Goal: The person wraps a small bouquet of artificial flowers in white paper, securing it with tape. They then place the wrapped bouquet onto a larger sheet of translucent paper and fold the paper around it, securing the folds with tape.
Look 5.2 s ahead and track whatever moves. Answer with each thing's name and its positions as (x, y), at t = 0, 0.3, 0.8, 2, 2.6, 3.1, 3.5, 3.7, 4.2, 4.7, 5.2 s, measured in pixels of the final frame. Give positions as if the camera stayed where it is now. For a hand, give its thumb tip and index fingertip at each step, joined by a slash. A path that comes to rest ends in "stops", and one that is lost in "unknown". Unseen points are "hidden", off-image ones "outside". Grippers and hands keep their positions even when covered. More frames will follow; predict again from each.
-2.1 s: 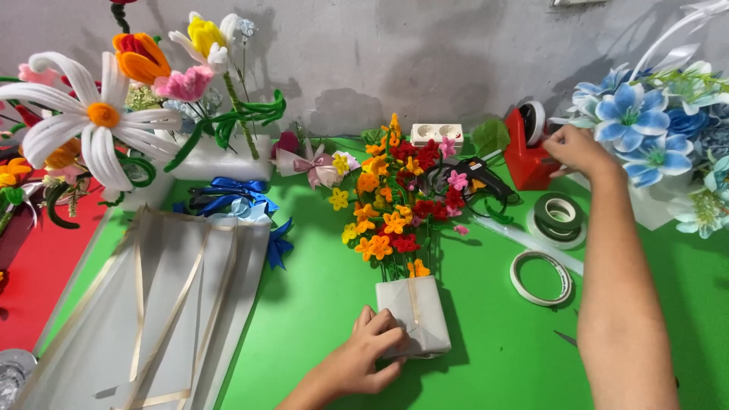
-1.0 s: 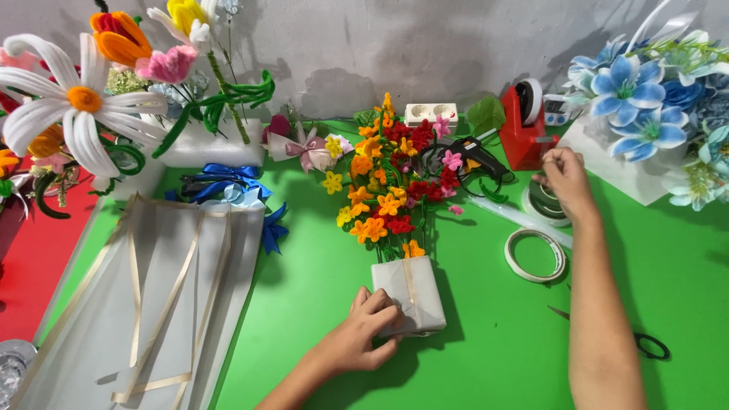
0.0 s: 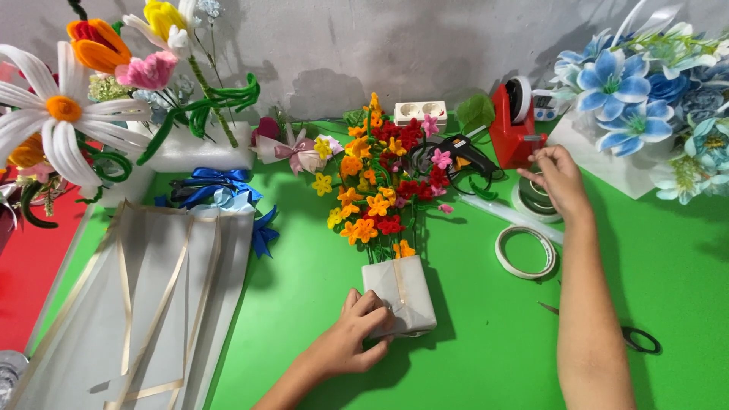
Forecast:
right hand: (537, 157)/(536, 161) (529, 162)/(531, 164) (527, 164)/(525, 159) (429, 345)/(414, 332) (430, 333)/(421, 324) (437, 336)/(431, 317) (429, 316)/(430, 305) (426, 311)/(424, 305) (423, 310)/(424, 303) (440, 392)/(437, 395) (432, 376)/(427, 379)

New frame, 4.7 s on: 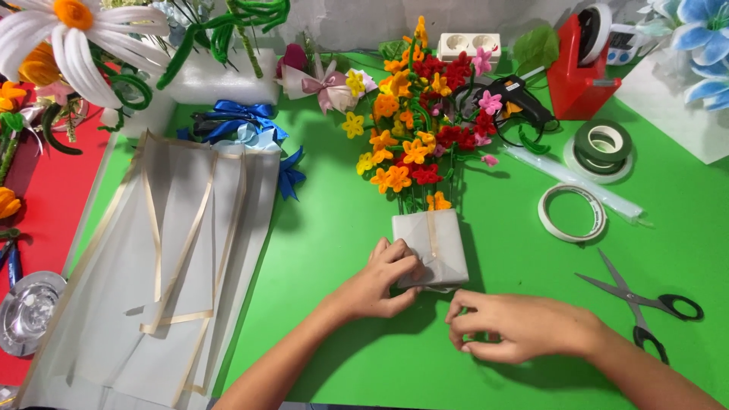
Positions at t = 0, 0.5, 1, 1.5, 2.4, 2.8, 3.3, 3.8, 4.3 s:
right hand: (468, 350)/(463, 351) (460, 333)/(454, 335) (455, 304)/(451, 295) (464, 311)/(460, 305) (432, 296)/(435, 292) (438, 292)/(443, 293) (435, 290)/(445, 290) (440, 297)/(461, 293) (438, 291)/(465, 273)

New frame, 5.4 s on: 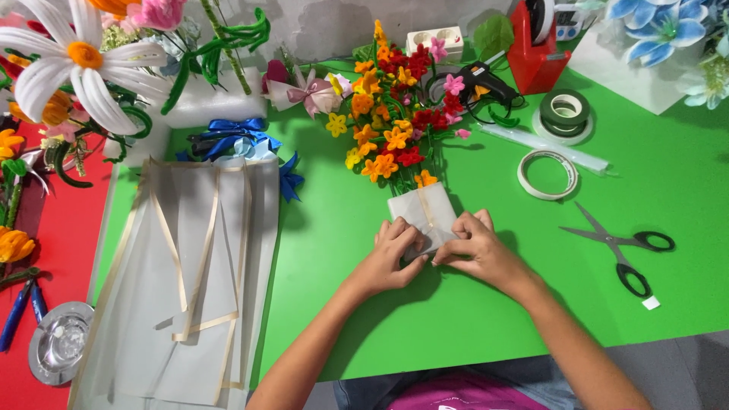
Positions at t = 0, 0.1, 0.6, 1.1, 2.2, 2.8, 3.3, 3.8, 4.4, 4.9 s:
left hand: (425, 262)/(417, 250) (424, 262)/(416, 249) (424, 262)/(416, 250) (423, 262)/(415, 251) (424, 262)/(416, 250) (433, 289)/(414, 253) (424, 275)/(414, 253) (420, 268)/(413, 251) stops
right hand: (434, 261)/(437, 260) (435, 258)/(439, 257) (440, 254)/(440, 252) (438, 260)/(437, 245) (448, 267)/(447, 264) (459, 261)/(457, 254) (464, 269)/(465, 262) (465, 265)/(468, 258) (442, 261)/(441, 258) (444, 256)/(441, 249)

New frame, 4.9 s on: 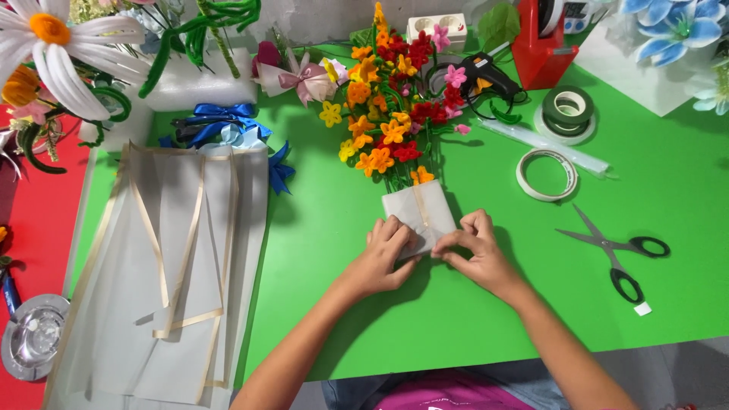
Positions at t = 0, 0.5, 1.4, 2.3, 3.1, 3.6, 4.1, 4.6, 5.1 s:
left hand: (413, 262)/(408, 249) (414, 264)/(408, 249) (412, 267)/(415, 246) (417, 266)/(417, 245) (411, 250)/(394, 208) (411, 248)/(396, 213) stops
right hand: (438, 255)/(436, 248) (438, 258)/(438, 237) (437, 249)/(436, 241) (426, 234)/(424, 204) (448, 252)/(434, 231) (554, 80)/(548, 73) (581, 43)/(583, 54) (561, 25)/(564, 31) (574, 56)/(578, 72)

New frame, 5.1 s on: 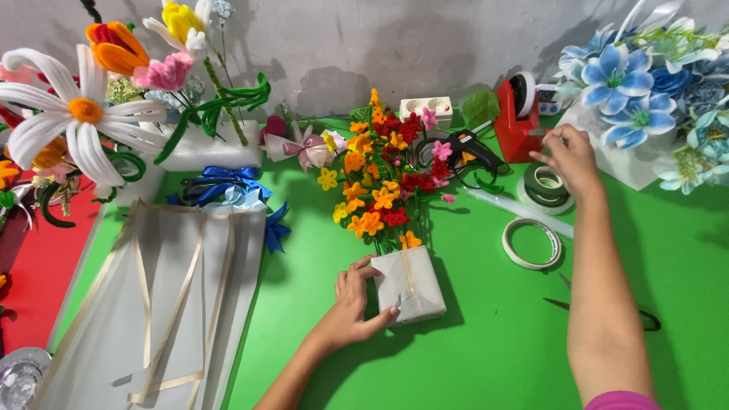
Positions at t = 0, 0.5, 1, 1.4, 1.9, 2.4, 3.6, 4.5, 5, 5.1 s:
right hand: (544, 135)/(549, 149) (532, 155)/(530, 153) (458, 236)/(455, 227) (401, 302)/(404, 297) (407, 304)/(413, 301) (403, 309)/(410, 306) (410, 302)/(417, 298) (401, 303)/(408, 298) stops

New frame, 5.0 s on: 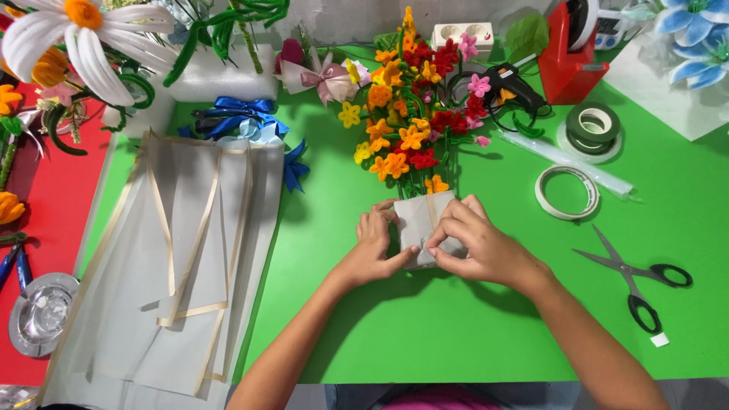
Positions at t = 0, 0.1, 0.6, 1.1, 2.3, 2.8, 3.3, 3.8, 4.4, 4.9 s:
left hand: (415, 251)/(396, 228) (415, 250)/(396, 228) (415, 250)/(397, 227) (415, 250)/(397, 228) (415, 250)/(396, 228) (414, 250)/(395, 229) (416, 251)/(399, 228) (415, 250)/(401, 225) (414, 249)/(410, 217) (416, 250)/(422, 219)
right hand: (430, 253)/(436, 247) (430, 253)/(436, 246) (427, 251)/(432, 244) (426, 245)/(430, 239) (456, 279)/(431, 266) (450, 273)/(428, 252) (456, 252)/(430, 239) (451, 256)/(424, 246) (478, 274)/(446, 249) (523, 202)/(508, 169)

